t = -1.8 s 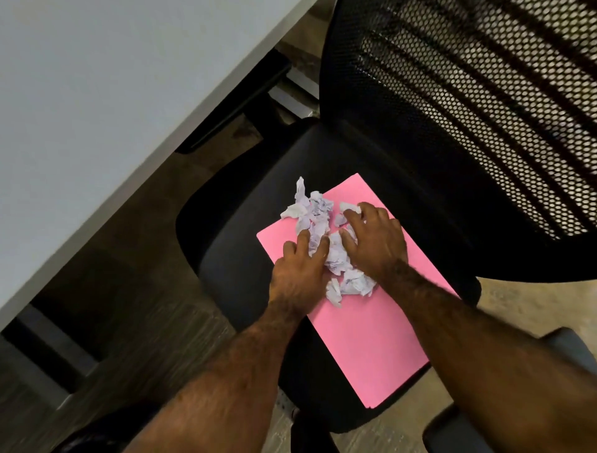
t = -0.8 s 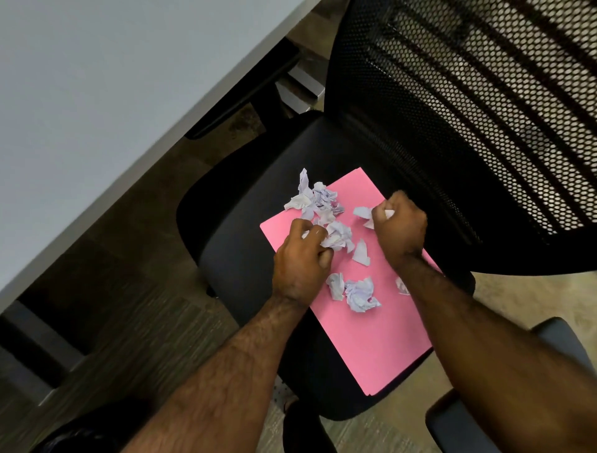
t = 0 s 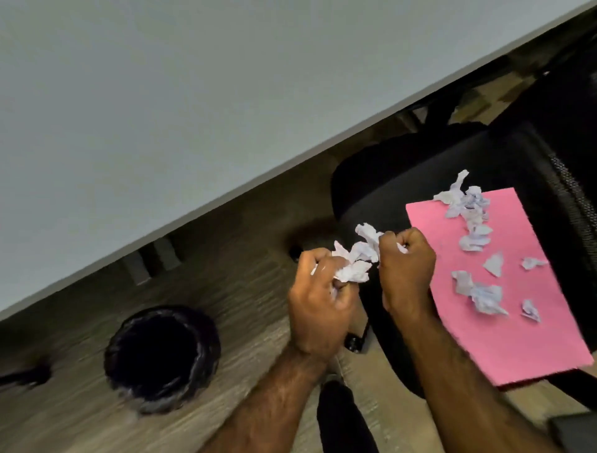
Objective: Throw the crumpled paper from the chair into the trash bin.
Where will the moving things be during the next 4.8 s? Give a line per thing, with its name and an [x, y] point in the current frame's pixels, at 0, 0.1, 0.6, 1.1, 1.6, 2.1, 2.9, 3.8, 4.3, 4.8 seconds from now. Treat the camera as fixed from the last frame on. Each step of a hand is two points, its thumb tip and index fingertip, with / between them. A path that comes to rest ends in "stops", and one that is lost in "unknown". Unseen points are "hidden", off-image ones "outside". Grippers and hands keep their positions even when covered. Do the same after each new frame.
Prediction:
crumpled white paper scraps: [347, 266] [297, 285] [135, 379] [135, 362] [167, 354] [167, 354] hidden hidden hidden hidden
crumpled white paper scraps: [378, 240] [328, 254] [185, 330] [168, 331] [183, 332] [183, 332] hidden hidden hidden hidden
crumpled white paper scraps: [460, 196] [460, 196] [460, 196] [460, 196] [460, 196] [460, 196] [460, 196] [450, 207] [431, 228] [261, 296]
crumpled white paper scraps: [479, 294] [479, 294] [479, 294] [479, 294] [479, 294] [479, 294] [479, 294] [467, 277] [492, 269] [305, 291]
left hand: [347, 272]/[347, 261] [293, 295]/[287, 283] [111, 398]/[112, 389] [125, 381]/[114, 370] [129, 399]/[119, 379] [184, 384]/[198, 359] [433, 282]/[430, 239] [473, 222]/[453, 208] [438, 220]/[425, 232] [263, 287]/[262, 302]
right hand: [387, 235]/[392, 251] [325, 252]/[333, 269] [158, 337]/[162, 347] [130, 363]/[139, 349] [128, 386]/[138, 361] [191, 362]/[208, 331] [496, 288]/[552, 306] [455, 270]/[464, 274] [487, 253]/[485, 265] [295, 273]/[303, 286]

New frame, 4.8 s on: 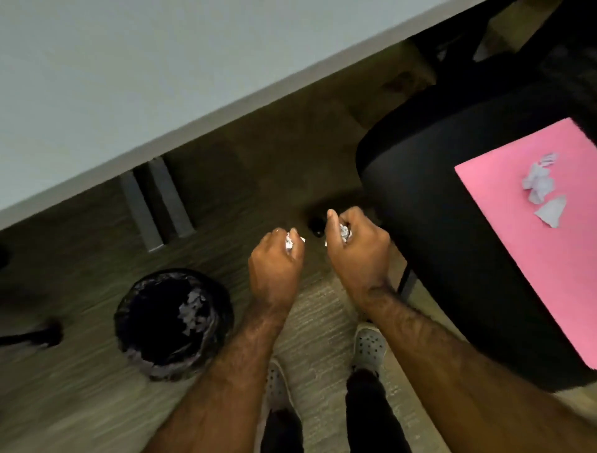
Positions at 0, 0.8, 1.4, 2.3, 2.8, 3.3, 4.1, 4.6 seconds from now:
crumpled white paper scraps: [290, 242] [131, 331] [134, 339] hidden hidden hidden hidden hidden
crumpled white paper scraps: [344, 233] [142, 327] [140, 340] hidden hidden hidden hidden hidden
left hand: [292, 232]/[290, 250] [116, 336]/[122, 330] [133, 354]/[124, 336] [338, 280]/[322, 243] [553, 244]/[545, 183] [557, 194]/[573, 155] [485, 187]/[458, 201] [266, 276]/[261, 299]
right hand: [333, 212]/[341, 231] [121, 317]/[138, 327] [129, 352]/[149, 321] [353, 267]/[367, 232] [582, 228]/outside [582, 187]/outside [506, 196]/[507, 216] [296, 258]/[309, 279]

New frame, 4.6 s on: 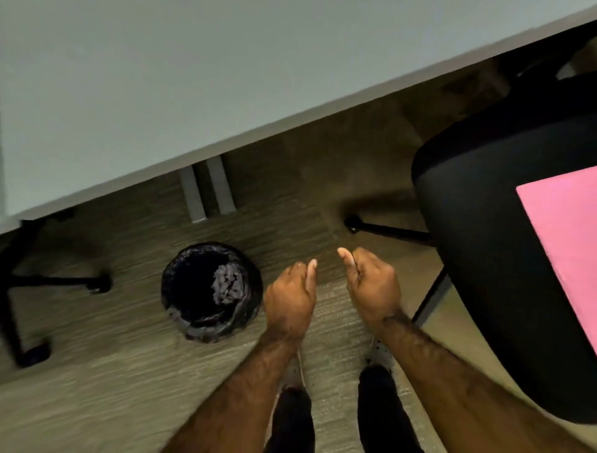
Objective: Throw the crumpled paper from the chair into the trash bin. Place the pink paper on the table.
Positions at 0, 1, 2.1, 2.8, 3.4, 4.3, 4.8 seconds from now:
pink paper folder: [575, 243] [575, 243] [575, 243] [575, 243] [591, 274] outside outside
left hand: [311, 264]/[304, 284] [171, 306]/[162, 292] [259, 300]/[259, 281] [540, 246]/[511, 207] [574, 223]/[530, 206] outside unknown
right hand: [344, 252]/[353, 272] [175, 298]/[189, 283] [274, 302]/[287, 281] outside outside outside outside

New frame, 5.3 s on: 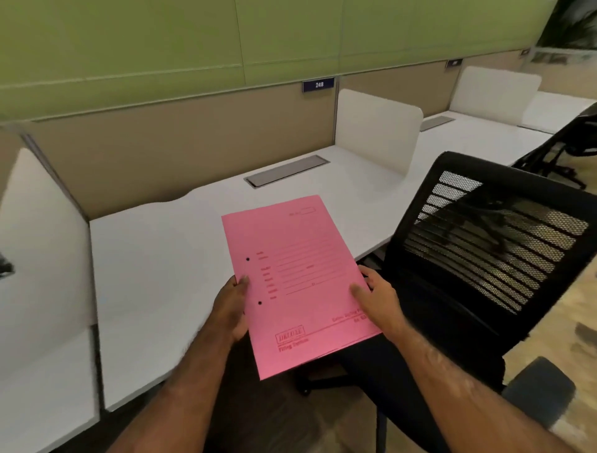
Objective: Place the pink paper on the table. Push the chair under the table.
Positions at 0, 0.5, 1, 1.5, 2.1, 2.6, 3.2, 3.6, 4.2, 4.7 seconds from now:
pink paper folder: [297, 280] [254, 276] [232, 236] [229, 212] [232, 210] [228, 201] stops
left hand: [249, 276]/[259, 272] [198, 276]/[209, 270] [194, 231]/[201, 222] [201, 201]/[204, 198] [207, 205]/[207, 205] [209, 204]/[204, 206] [215, 224]/[205, 220] [224, 263]/[211, 252] [269, 306]/[247, 288] [353, 386]/[320, 360]
right hand: [352, 285]/[357, 266] [305, 274]/[306, 255] [275, 225]/[270, 215] [260, 198]/[258, 194] [252, 192]/[258, 193] [255, 188]/[255, 195] [250, 221]/[260, 205] [264, 262]/[275, 237] [317, 304]/[324, 264] [407, 384]/[400, 329]

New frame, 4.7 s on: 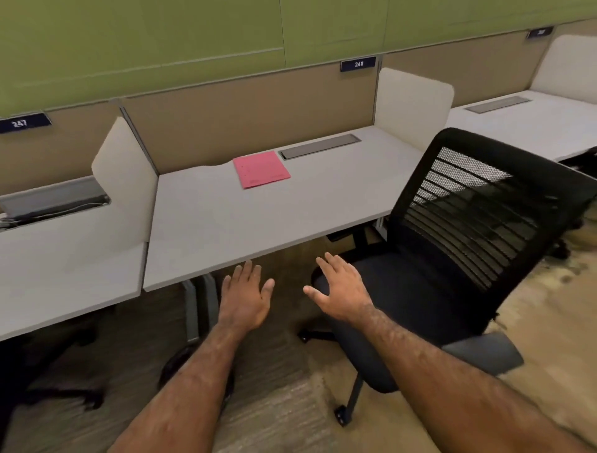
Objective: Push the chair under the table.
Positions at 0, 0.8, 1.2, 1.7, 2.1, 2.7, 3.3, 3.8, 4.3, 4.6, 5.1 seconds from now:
black mesh office chair: [438, 276] [438, 276] [438, 276] [438, 276] [413, 267] [417, 269] [443, 290] [408, 328] [388, 339] [383, 335] [374, 339]
left hand: [268, 279]/[256, 263] [280, 365]/[266, 338] [353, 336]/[340, 305] [492, 249]/[474, 225] [570, 229]/[546, 202] [568, 235]/[543, 224] outside/[562, 293] [516, 340]/[490, 336] [349, 314]/[364, 308] [338, 272]/[342, 289] [314, 265]/[322, 295]
right hand: [306, 286]/[321, 255] [346, 370]/[363, 329] [420, 332]/[438, 297] [574, 222]/[589, 202] [579, 184]/[590, 168] [574, 188]/[585, 173] outside outside outside outside/[578, 297] [561, 271]/[545, 298]

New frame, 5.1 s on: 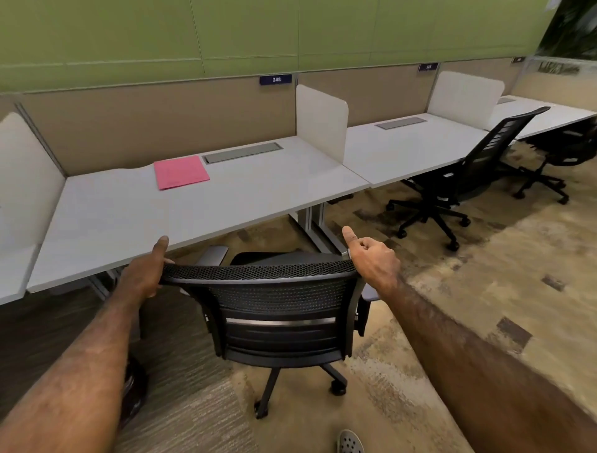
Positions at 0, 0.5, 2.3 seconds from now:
black mesh office chair: [280, 324] [270, 330] [231, 277]
left hand: [165, 235]/[179, 265] [140, 241]/[158, 274] [122, 206]/[112, 205]
right hand: [347, 228]/[351, 253] [333, 221]/[336, 242] [263, 159]/[272, 176]

